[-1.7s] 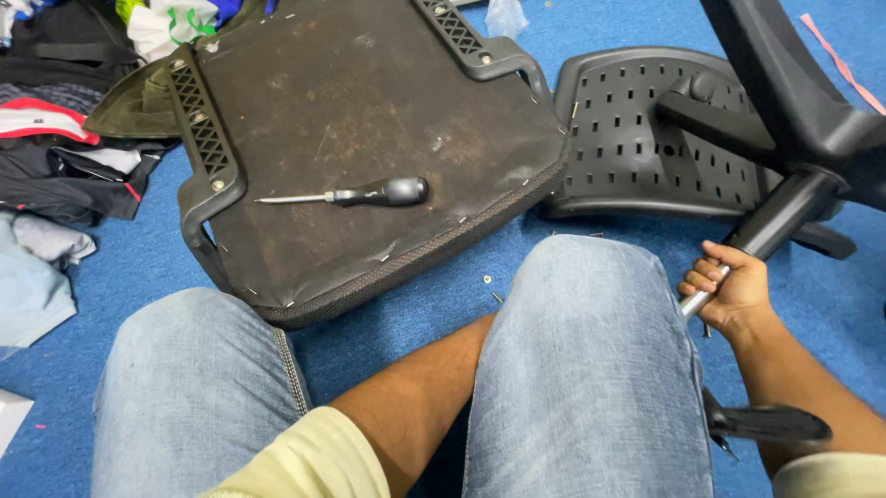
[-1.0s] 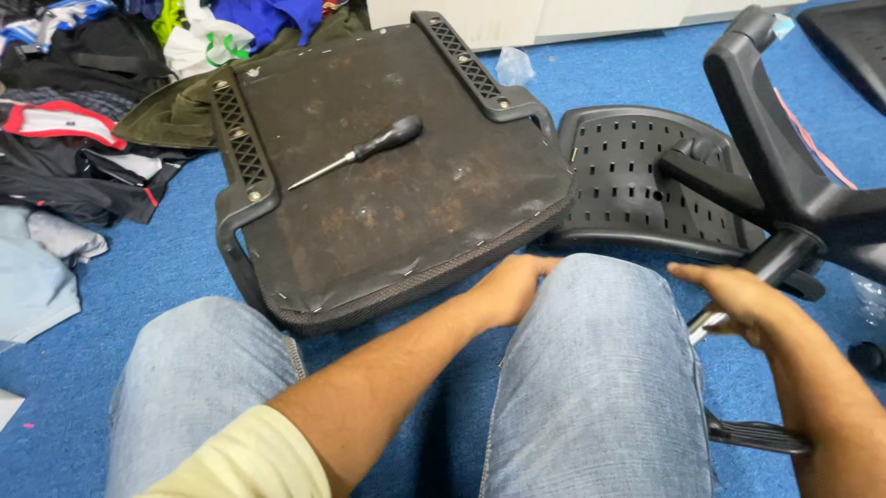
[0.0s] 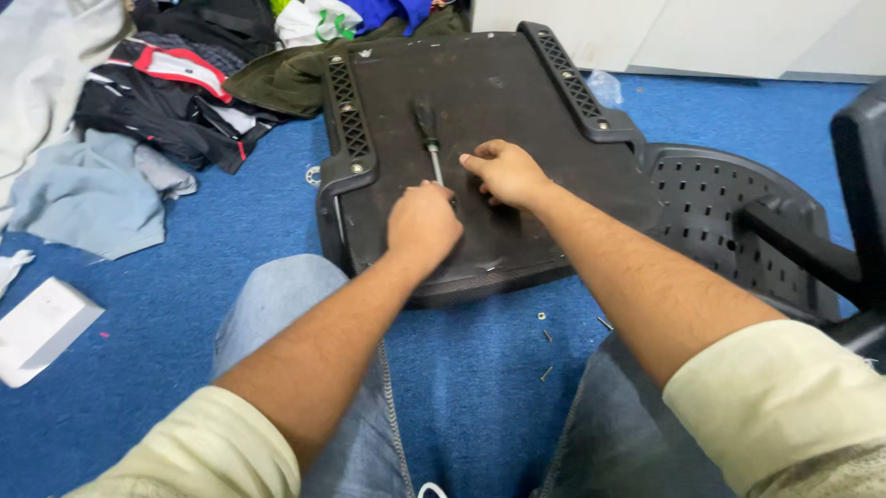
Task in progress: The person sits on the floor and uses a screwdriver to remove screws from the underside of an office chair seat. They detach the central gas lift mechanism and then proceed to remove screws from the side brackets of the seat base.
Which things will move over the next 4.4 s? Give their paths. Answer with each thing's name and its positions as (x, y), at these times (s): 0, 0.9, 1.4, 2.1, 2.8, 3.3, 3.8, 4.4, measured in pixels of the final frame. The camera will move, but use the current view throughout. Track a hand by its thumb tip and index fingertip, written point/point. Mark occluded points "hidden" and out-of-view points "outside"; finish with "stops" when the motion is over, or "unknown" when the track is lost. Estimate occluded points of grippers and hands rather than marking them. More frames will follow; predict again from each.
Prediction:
black-handled screwdriver: (431, 141) (452, 153) (448, 148) (451, 132) (349, 102) (277, 128) (227, 141) (327, 150)
black chair seat with armrests: (478, 149) (479, 144) (470, 143) (488, 118) (480, 127) (459, 135) (442, 180) (569, 197)
left hand: (443, 211)/(449, 202) (356, 169)/(343, 151) (356, 162)/(332, 137) (363, 127)/(373, 161) (284, 192)/(278, 139) (261, 278)/(221, 242) (265, 331)/(247, 294) (269, 376)/(254, 332)
right hand: (462, 161)/(477, 156) (477, 174)/(481, 143) (472, 170)/(474, 145) (483, 146)/(480, 139) (362, 115)/(385, 108) (326, 157)/(331, 147) (312, 169)/(326, 163) (527, 452)/(542, 420)

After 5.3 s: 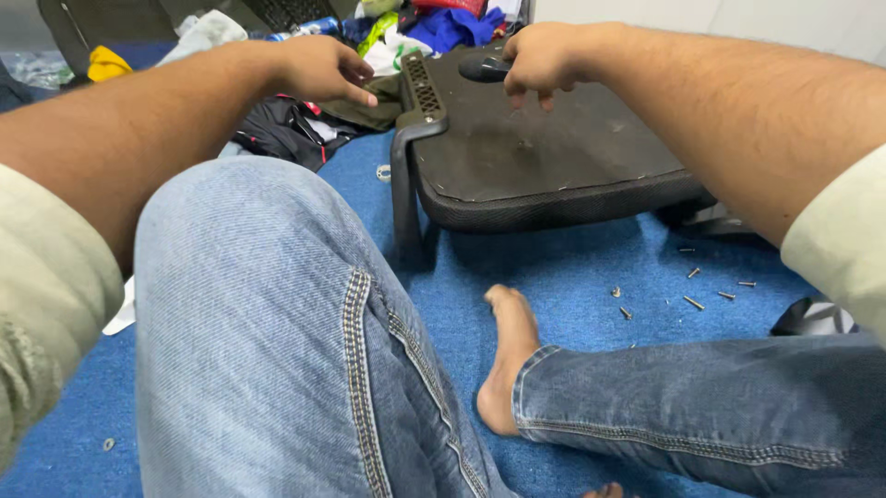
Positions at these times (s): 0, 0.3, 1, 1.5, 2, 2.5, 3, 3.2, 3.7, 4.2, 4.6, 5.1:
black-handled screwdriver: (504, 68) (495, 62) (527, 44) (526, 68) (535, 99) (687, 135) (670, 161) (664, 171) (694, 105) (643, 58) (546, 76) (500, 178)
black chair seat with armrests: (554, 125) (554, 125) (554, 125) (524, 64) (522, 88) (526, 115) (522, 110) (522, 106) (514, 94) (467, 102) (455, 96) (466, 89)
left hand: (365, 111)/(359, 77) (382, 106)/(372, 72) (350, 68)/(349, 99) (359, 41)/(393, 69) (379, 60)/(413, 82) (386, 97)/(409, 111) (386, 99)/(410, 119) (372, 79)/(408, 105) (399, 103)/(422, 117) (403, 154)/(408, 182) (420, 156)/(417, 194) (342, 130)/(361, 174)
right hand: (514, 94)/(515, 93) (505, 87)/(507, 87) outside/(507, 27) (503, 54)/(514, 65) (504, 93)/(513, 99) (649, 141)/(688, 116) (633, 151)/(676, 123) (631, 156)/(674, 131) (659, 103)/(674, 77) (616, 70)/(615, 52) (528, 92)/(535, 59) (495, 179)/(483, 163)

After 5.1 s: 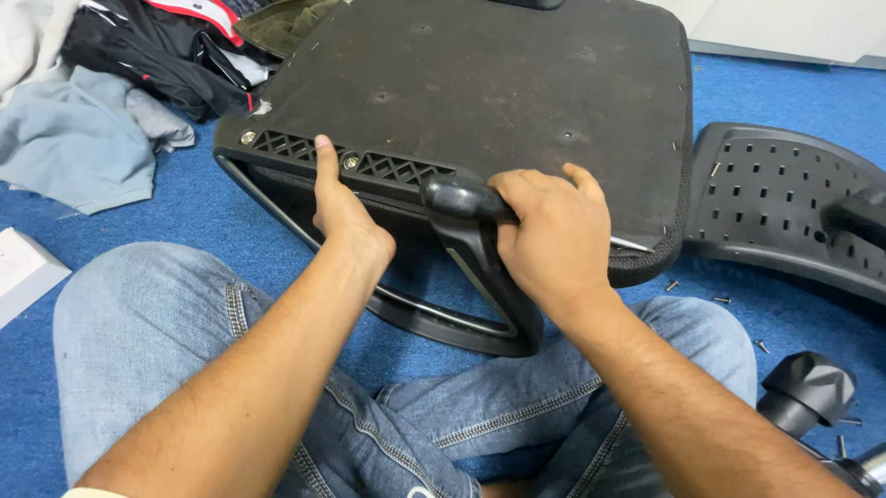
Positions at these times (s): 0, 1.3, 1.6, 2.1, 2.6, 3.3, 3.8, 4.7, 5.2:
black-handled screwdriver: (512, 212) (682, 130) (652, 102) (709, 65) (724, 95) (698, 107) (703, 112) (694, 111) (712, 113)
black chair seat with armrests: (478, 104) (521, 99) (516, 104) (519, 107) (525, 103) (517, 114) (524, 108) stops
left hand: (319, 137)/(342, 183) (482, 205)/(493, 220) (479, 217)/(485, 237) (521, 238)/(530, 255) (595, 262)/(575, 268) (618, 227)/(610, 197) (621, 231)/(611, 203) (619, 222)/(617, 207) (620, 208)/(615, 205)
right hand: (506, 213)/(492, 192) (657, 132)/(650, 113) outside/(616, 32) outside (751, 26)/outside (729, 62)/outside (736, 68)/outside (705, 67)/(738, 2) (723, 55)/(783, 30)

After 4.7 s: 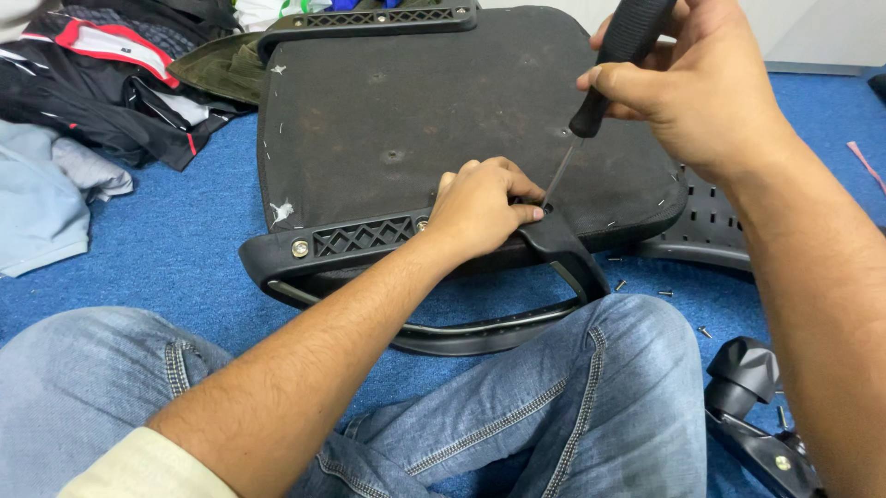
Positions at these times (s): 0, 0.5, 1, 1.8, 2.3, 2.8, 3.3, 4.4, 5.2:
left hand: (545, 216)/(543, 203) (544, 203)/(541, 201) (524, 186)/(542, 187) (553, 173)/(563, 169) (557, 176)/(561, 173) (552, 176)/(558, 174) (555, 174)/(559, 178) (548, 175)/(550, 174) (541, 171)/(555, 169)
right hand: (594, 75)/(614, 20) (608, 65)/(653, 43) (605, 61)/(650, 49) (606, 72)/(600, 44) (592, 29)/(647, 24) (581, 40)/(649, 36) (582, 80)/(598, 67) (576, 91)/(598, 59) (616, 84)/(593, 56)

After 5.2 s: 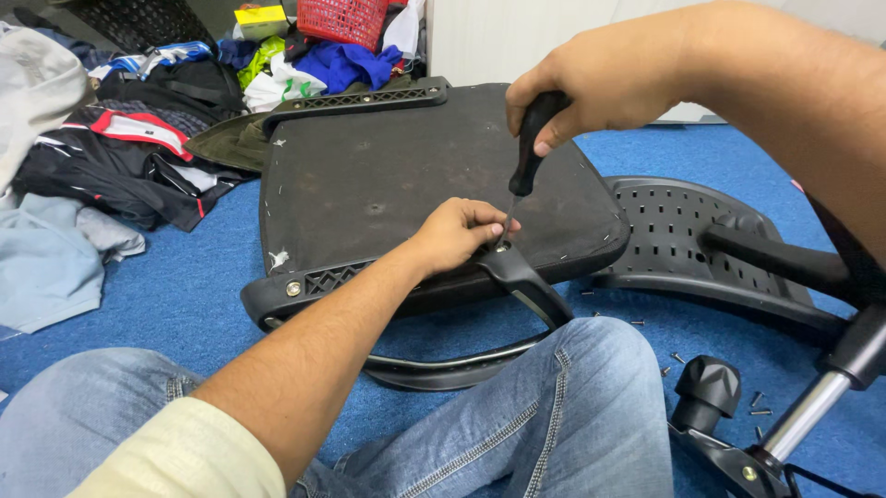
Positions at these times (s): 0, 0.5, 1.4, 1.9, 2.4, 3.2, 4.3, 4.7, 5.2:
left hand: (502, 229)/(515, 226) (507, 234)/(518, 227) (509, 235)/(511, 231) (508, 236)/(511, 231) (509, 244)/(507, 239) (481, 221)/(501, 216) (507, 236)/(510, 235) stops
right hand: (536, 160)/(519, 139) (574, 142)/(532, 162) (559, 149)/(531, 145) (515, 135)/(547, 120) (533, 154)/(512, 110) (527, 168)/(527, 144) (526, 136)/(540, 95) (519, 151)/(514, 95) (523, 131)/(564, 99)

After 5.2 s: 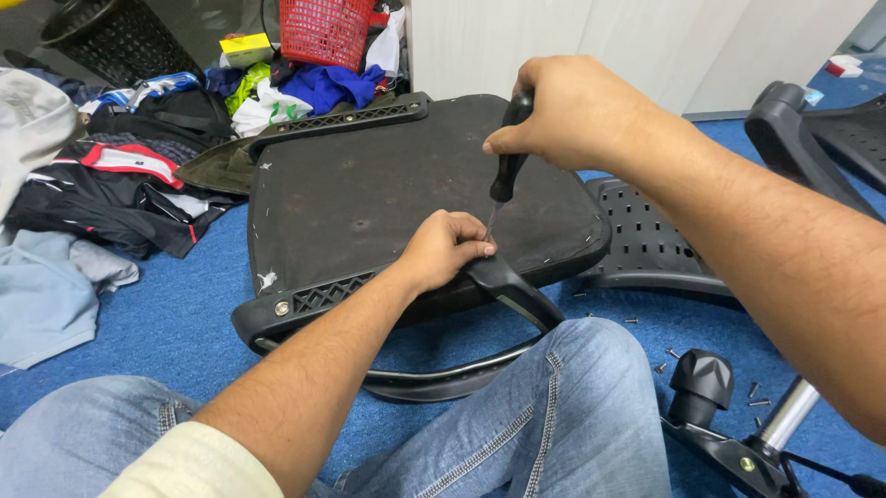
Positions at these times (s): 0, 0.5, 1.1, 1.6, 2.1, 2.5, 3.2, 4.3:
right hand: (495, 146)/(534, 112) (478, 136)/(507, 101) (481, 161)/(507, 123) (505, 165)/(486, 118) (489, 152)/(506, 126) (478, 147)/(518, 127) (462, 143)/(503, 104) (497, 165)/(499, 116)

